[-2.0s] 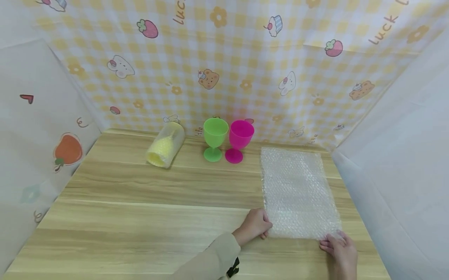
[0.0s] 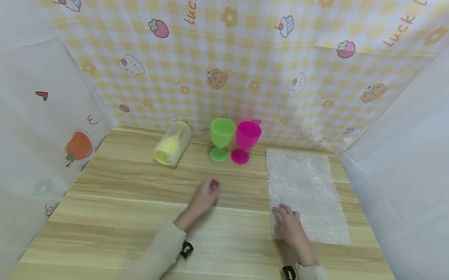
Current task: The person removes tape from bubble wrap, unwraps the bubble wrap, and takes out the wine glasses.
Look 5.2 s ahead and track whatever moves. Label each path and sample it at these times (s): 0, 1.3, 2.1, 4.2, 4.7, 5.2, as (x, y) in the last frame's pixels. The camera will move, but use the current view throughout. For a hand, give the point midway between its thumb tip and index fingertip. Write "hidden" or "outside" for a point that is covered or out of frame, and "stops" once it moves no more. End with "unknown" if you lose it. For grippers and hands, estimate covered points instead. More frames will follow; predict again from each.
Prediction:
clear bubble wrap sheet: (173, 143) (178, 146) (193, 183) (221, 212) (212, 223) (216, 225)
yellow plastic wine glass: (172, 145) (176, 147) (189, 183) (221, 207) (213, 216) (218, 218)
left hand: (217, 187) (164, 151) (173, 184) unknown
right hand: (274, 219) (273, 220) (273, 220) (228, 206) (224, 216) (229, 207)

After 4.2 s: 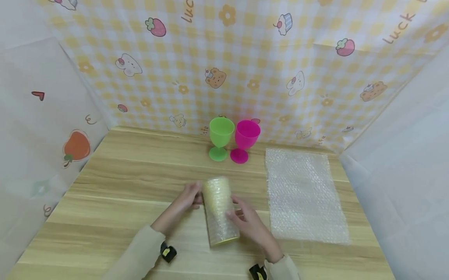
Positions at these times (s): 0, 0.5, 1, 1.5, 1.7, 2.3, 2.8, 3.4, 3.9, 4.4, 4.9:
clear bubble wrap sheet: (220, 212) (211, 223) stops
yellow plastic wine glass: (220, 207) (212, 216) (217, 218) stops
right hand: (227, 205) (223, 216) (228, 207) stops

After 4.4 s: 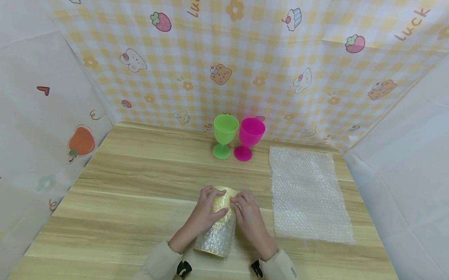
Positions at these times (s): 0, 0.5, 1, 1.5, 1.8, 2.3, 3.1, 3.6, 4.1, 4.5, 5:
left hand: (224, 203) (224, 203) (223, 202) (221, 201) (221, 202) (222, 202) (217, 201) (212, 198) (216, 196) stops
right hand: (228, 204) (229, 203) (228, 204) (222, 202) (221, 201) (223, 202) (221, 202) (221, 201) (226, 200) (234, 200) (232, 194)

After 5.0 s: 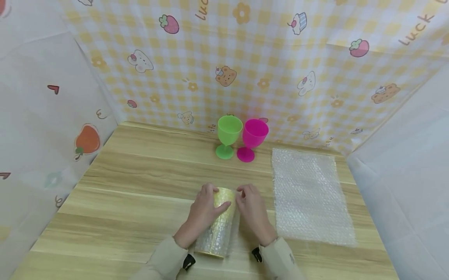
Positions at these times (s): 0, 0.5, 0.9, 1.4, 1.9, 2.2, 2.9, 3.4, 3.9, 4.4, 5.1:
clear bubble wrap sheet: (217, 222) (219, 223) (220, 223) (220, 223) (221, 223) (222, 223) (225, 221) (225, 222) (227, 222) (230, 222) (231, 223)
left hand: (221, 199) (221, 199) (221, 200) (222, 200) (226, 197) (226, 197) (226, 197) (226, 197) (226, 196) (236, 202) (234, 217)
right hand: (236, 194) (242, 192) (248, 193) (232, 192) (243, 186) (245, 185) (246, 177) (245, 195) (238, 216) stops

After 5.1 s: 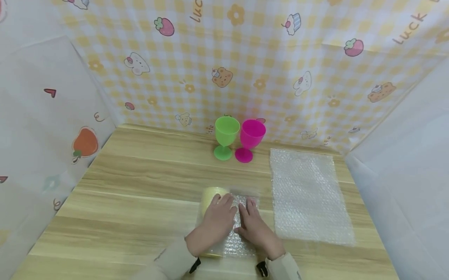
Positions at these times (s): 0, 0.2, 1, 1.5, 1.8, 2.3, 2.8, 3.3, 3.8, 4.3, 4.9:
clear bubble wrap sheet: (229, 224) (226, 223) (208, 222) (202, 221) (201, 221) (201, 219) (205, 210) stops
yellow plastic wine glass: (213, 216) (206, 213) (183, 214) (171, 222) (175, 226) stops
left hand: (232, 218) (225, 213) (190, 200) (172, 201) (173, 204) (158, 188) (172, 182) (176, 176) (171, 183) (168, 186) (157, 226)

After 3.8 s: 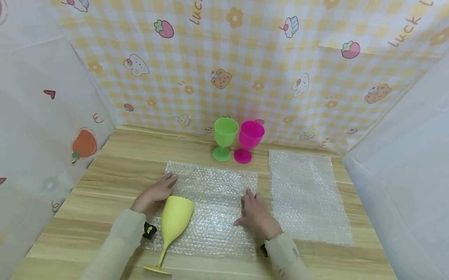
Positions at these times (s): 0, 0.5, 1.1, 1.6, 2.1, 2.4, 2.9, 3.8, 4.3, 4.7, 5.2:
yellow plastic wine glass: (173, 226) (173, 226) (173, 226) (176, 228) (184, 231) (183, 221) (174, 189) (190, 146) (196, 140) (198, 139) (199, 137)
left hand: (171, 183) (168, 187) (156, 227) (162, 250) (169, 255) (170, 247) (173, 207) (190, 154) (191, 166) (193, 167) (195, 165)

